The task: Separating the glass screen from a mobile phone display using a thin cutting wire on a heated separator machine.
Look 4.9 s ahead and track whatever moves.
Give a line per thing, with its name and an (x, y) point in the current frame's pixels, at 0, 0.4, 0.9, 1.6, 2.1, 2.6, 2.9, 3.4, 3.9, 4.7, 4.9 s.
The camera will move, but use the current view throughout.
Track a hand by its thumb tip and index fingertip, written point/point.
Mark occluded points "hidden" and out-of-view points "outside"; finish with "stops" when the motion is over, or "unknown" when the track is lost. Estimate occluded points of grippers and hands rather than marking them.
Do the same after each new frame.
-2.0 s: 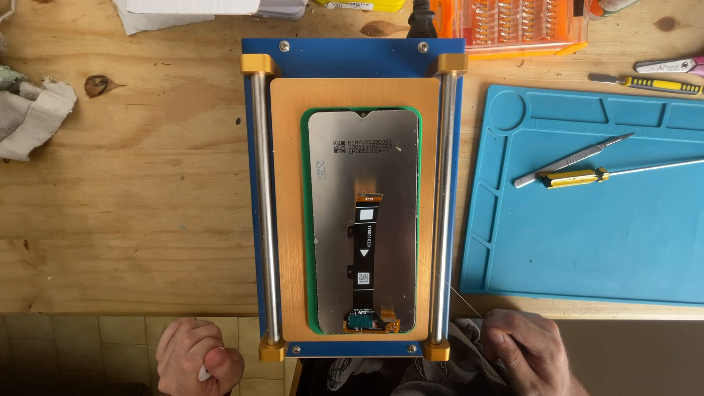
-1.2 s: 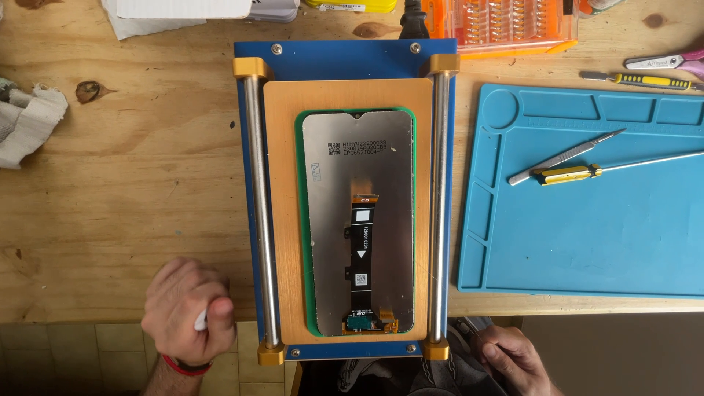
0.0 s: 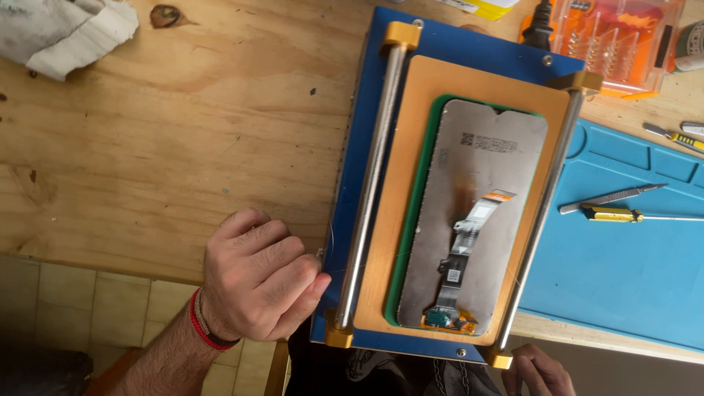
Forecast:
thin cutting wire: (332, 236) (426, 263) (428, 267) (417, 270) (515, 269) (503, 300) (504, 308) (504, 320) (346, 257) (314, 234) (325, 241)
small white wire grip: hidden hidden (240, 350) (240, 382) (254, 365) (243, 359) (237, 361) (242, 328) (262, 280) hidden hidden
left hand: (320, 273)/(300, 277) (283, 300)/(264, 318) (258, 330)/(258, 344) (247, 357)/(255, 373) (266, 343)/(271, 360) (255, 334)/(265, 346) (251, 338)/(256, 338) (265, 308)/(265, 310) (292, 262)/(279, 264) (334, 285)/(309, 271) (322, 294)/(301, 282)
right hand: (518, 354)/(510, 378) (541, 345)/(526, 368) (538, 316)/(516, 319) (539, 279)/(512, 277) (532, 286)/(516, 302) (523, 320)/(504, 336) (525, 343)/(507, 353) (516, 354)/(501, 365) (496, 368)/(484, 370) (509, 353)/(493, 370) (527, 353)/(508, 373)

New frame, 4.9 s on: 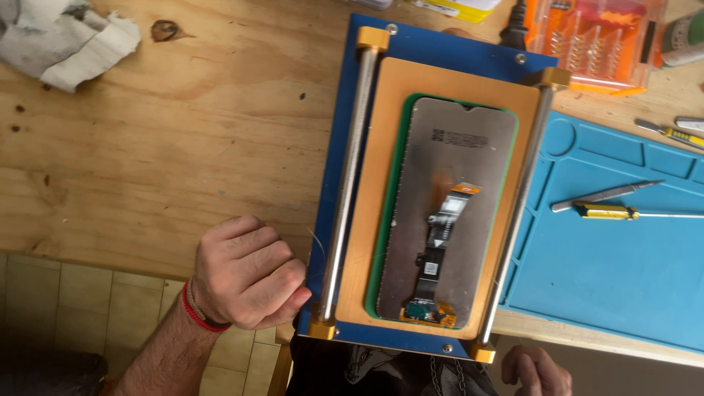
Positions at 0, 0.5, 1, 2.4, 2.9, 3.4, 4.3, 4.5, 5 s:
thin cutting wire: (317, 242) (396, 259) (408, 268) (501, 262) (490, 286) (489, 312) (477, 320) (478, 332) (398, 289)
small white wire grip: hidden hidden hidden hidden hidden (250, 345) (255, 285) (263, 267) (297, 267)
left hand: (302, 290)/(287, 279) (282, 298)/(265, 301) (267, 337)/(257, 342) (244, 344)/(244, 357) (263, 331)/(260, 342) (264, 323)/(261, 329) (280, 261)/(275, 273) (289, 243)/(278, 257) (324, 247)/(308, 247)
right hand: (524, 356)/(505, 377) (559, 347)/(534, 363) (542, 312)/(527, 332) (519, 278)/(512, 284) (509, 311)/(502, 321) (510, 343)/(496, 347) (486, 360)/(477, 360) (485, 363)/(478, 367) (480, 370)/(475, 374)

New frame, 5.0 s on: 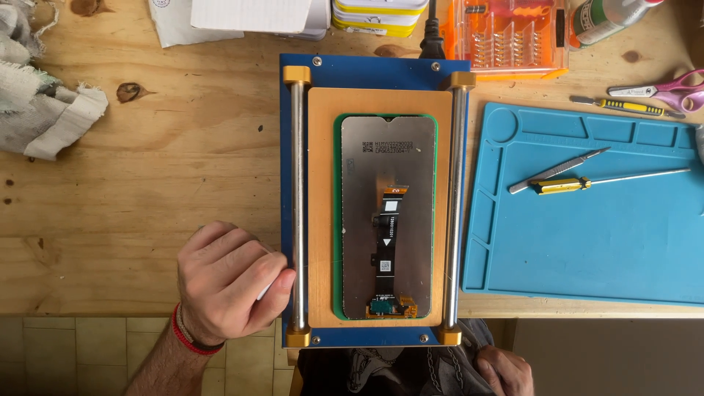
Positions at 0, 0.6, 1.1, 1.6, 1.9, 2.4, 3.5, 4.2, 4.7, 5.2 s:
thin cutting wire: (380, 295) (297, 266) (264, 310) (472, 296) (478, 280) (466, 261) (455, 252) stops
left hand: (284, 269)/(275, 271) (264, 296)/(260, 296) (252, 329)/(252, 327) (245, 348)/(247, 349) (238, 366)/(242, 368) (235, 384)/(239, 388) (241, 375)/(245, 378) (243, 365)/(247, 377) (247, 366)/(249, 365) (249, 358)/(245, 367)
right hand: (481, 361)/(478, 366) (492, 345)/(485, 361) (501, 331)/(496, 324) (506, 321)/(492, 325) (517, 309)/(504, 316) (517, 267)/(524, 268) (524, 259)/(487, 267) (586, 252)/(585, 270) (551, 245)/(540, 274) (457, 249)/(461, 235)

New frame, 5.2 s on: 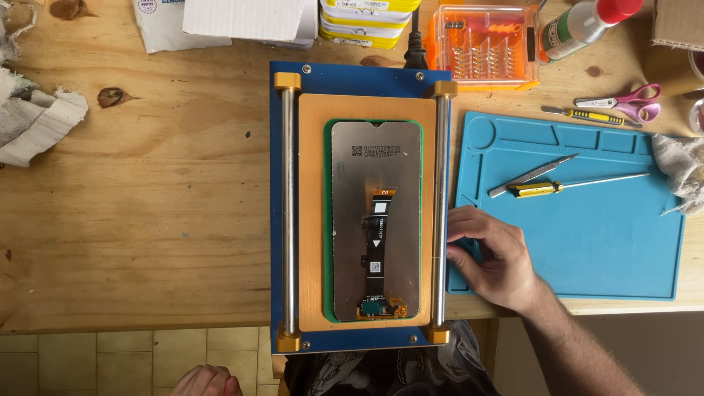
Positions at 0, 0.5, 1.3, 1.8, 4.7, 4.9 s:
thin cutting wire: (436, 259) (445, 258) (451, 295) (449, 304) (349, 274) (355, 274)
small white wire grip: hidden hidden (210, 386) (201, 364) hidden hidden
left hand: (234, 372)/(229, 381) (224, 376)/(228, 378) (220, 360)/(222, 361) (212, 341)/(214, 341) (243, 343)/(237, 345) (239, 346)/(237, 349)
right hand: (443, 252)/(446, 238) (478, 247)/(471, 249) (469, 315)/(467, 315) (479, 340)/(479, 344) unknown

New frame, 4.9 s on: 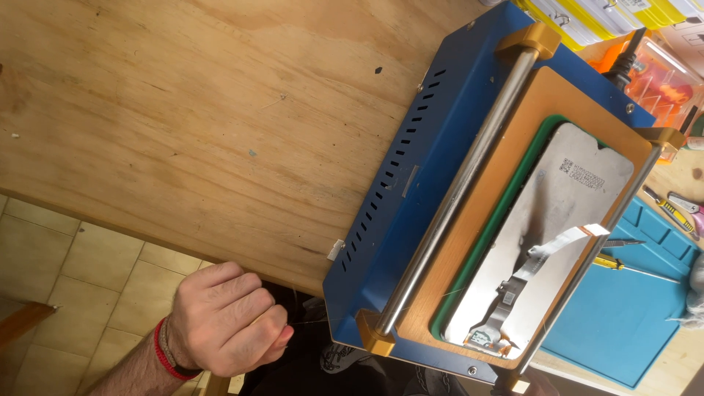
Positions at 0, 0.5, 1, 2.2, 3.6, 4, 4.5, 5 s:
thin cutting wire: (452, 293) (462, 298) (471, 299) hidden (476, 344) (481, 338) (477, 342) (494, 356)
small white wire grip: hidden hidden hidden hidden (260, 335) (287, 315) (346, 298) hidden
left hand: (287, 324)/(269, 320) (249, 341)/(238, 341) (207, 346)/(203, 357) (175, 338)/(155, 348) (269, 326)/(265, 313) (306, 308)/(290, 297) (369, 300)/(338, 282) (396, 302)/(362, 276)

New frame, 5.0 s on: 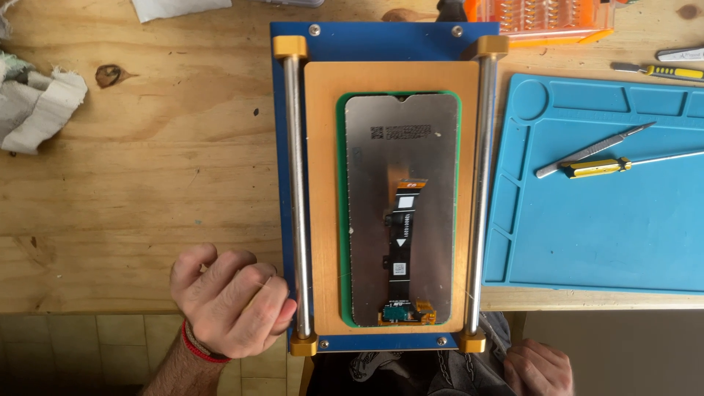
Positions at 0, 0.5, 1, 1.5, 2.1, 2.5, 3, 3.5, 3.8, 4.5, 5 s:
thin cutting wire: (480, 311) (495, 321) (394, 264) (407, 269) (406, 275) (411, 274) (443, 289) (479, 306) (480, 319) (476, 325) (337, 282)
small white wire grip: hidden hidden hidden hidden hidden hidden hidden hidden (255, 367) (241, 351) (280, 300)
left hand: (284, 302)/(275, 287) (264, 324)/(259, 314) (247, 352)/(248, 345) (253, 374)/(251, 370) (246, 390)/(243, 392) outside (259, 375)/(259, 378) (264, 355)/(265, 356) (261, 345)/(262, 343) (246, 337)/(247, 328) (277, 312)/(271, 300)
right hand: (505, 360)/(508, 362) (515, 351)/(519, 349) (536, 338)/(545, 344) (547, 310)/(556, 308) (531, 280)/(541, 279) (513, 281)/(523, 275) (486, 304)/(490, 305) (502, 337)/(501, 340) (506, 357)/(502, 358) (516, 375)/(512, 378) (545, 361)/(533, 378)

